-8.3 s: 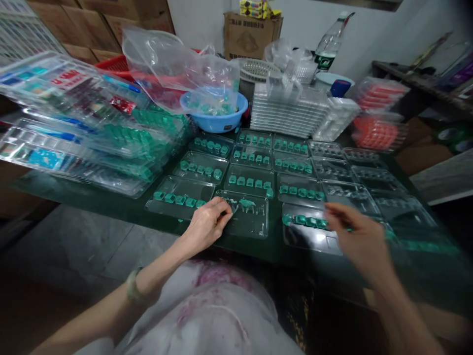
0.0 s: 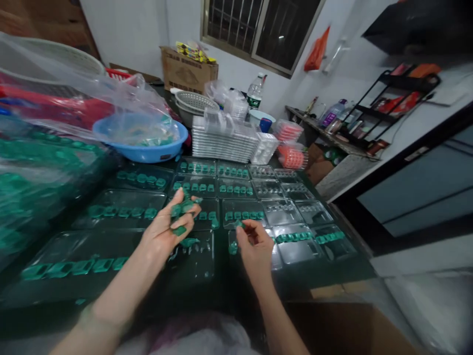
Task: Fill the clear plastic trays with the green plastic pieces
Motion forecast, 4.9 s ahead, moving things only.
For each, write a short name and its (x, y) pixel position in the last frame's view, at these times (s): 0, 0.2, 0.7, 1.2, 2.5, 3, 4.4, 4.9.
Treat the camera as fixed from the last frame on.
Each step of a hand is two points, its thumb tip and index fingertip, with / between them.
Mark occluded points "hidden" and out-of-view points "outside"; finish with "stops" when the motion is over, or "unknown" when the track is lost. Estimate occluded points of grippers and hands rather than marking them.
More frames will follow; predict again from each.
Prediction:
handful of green plastic pieces: (182, 211) (166, 218) (169, 235) (176, 239) (207, 255) (205, 271) (195, 244) (183, 240)
green plastic piece: (239, 225) (277, 209) (275, 203) (267, 206) stops
green plastic piece: hidden hidden hidden hidden (217, 233) (219, 241) (214, 238) (204, 244)
left hand: (182, 194)/(187, 198) (171, 197)/(178, 200) (178, 211)/(187, 215) (183, 217)/(189, 219) (217, 228)/(217, 233) (216, 240)/(213, 239) (190, 238)/(199, 231) (198, 238)/(200, 239)
right hand: (242, 228)/(243, 222) (276, 211)/(276, 207) (275, 205)/(273, 202) (267, 206)/(266, 209) (223, 238)/(221, 232) (218, 247)/(216, 239) (212, 246)/(214, 237) (202, 251)/(203, 243)

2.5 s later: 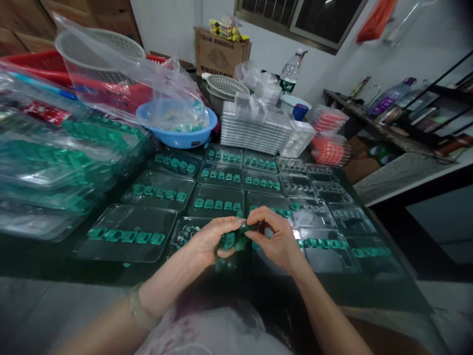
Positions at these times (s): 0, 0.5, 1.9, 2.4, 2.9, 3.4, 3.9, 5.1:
handful of green plastic pieces: (230, 243) (227, 257) (219, 230) (208, 225) (197, 219) stops
green plastic piece: (244, 227) (245, 235) (240, 231) (231, 236) (232, 244) (244, 247) (246, 252) (278, 263)
left hand: (244, 221)/(243, 226) (242, 233)/(238, 230) (217, 227)/(225, 220) (226, 230)/(227, 231) (228, 239)/(227, 245) (241, 250)/(237, 244) (251, 248)/(244, 243) (289, 279)/(283, 262)
right hand: (250, 233)/(248, 227) (245, 241)/(243, 232) (238, 238)/(240, 230) (228, 243)/(230, 234) (230, 253)/(235, 251) (247, 251)/(252, 261) (249, 269)/(250, 256) (289, 276)/(282, 266)

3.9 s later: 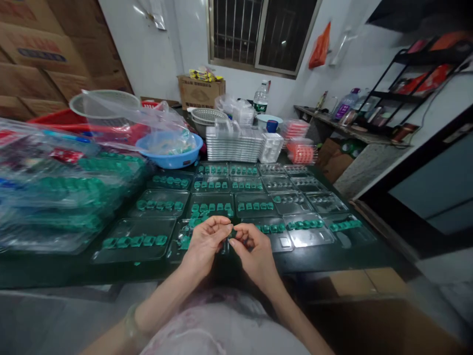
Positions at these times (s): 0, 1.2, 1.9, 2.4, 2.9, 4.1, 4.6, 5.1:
green plastic piece: (232, 233) (263, 240) (320, 192) (286, 194) (283, 198) stops
green plastic piece: hidden hidden hidden hidden hidden hidden (209, 211) (225, 219)
left hand: (233, 225)/(229, 224) (264, 243)/(261, 233) (237, 222)/(237, 216) unknown
right hand: (234, 241)/(234, 232) (265, 242)/(261, 238) (318, 195)/(317, 193) (286, 196)/(283, 194) (286, 197)/(283, 198) (208, 224)/(202, 220) (212, 212)/(213, 209) (231, 216)/(232, 214)

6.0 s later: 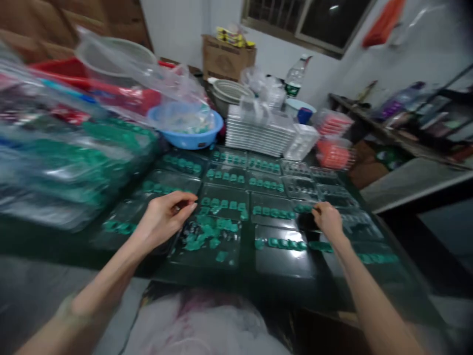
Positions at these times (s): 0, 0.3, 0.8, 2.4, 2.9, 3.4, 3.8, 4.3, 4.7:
green plastic piece: hidden hidden (200, 212) (322, 208) (319, 212) stops
green plastic piece: hidden hidden hidden hidden hidden hidden (186, 223) (205, 217) (211, 218)
left hand: (195, 208)/(196, 203) (194, 211)/(202, 208) (206, 212)/(206, 209) unknown
right hand: (313, 209)/(311, 210) (310, 209)/(311, 201) (258, 227)/(255, 214) (321, 208)/(321, 210) (320, 210)/(323, 214) (281, 214)/(281, 204) (238, 228)/(234, 217) (208, 223)/(206, 217) (213, 223)/(210, 225)

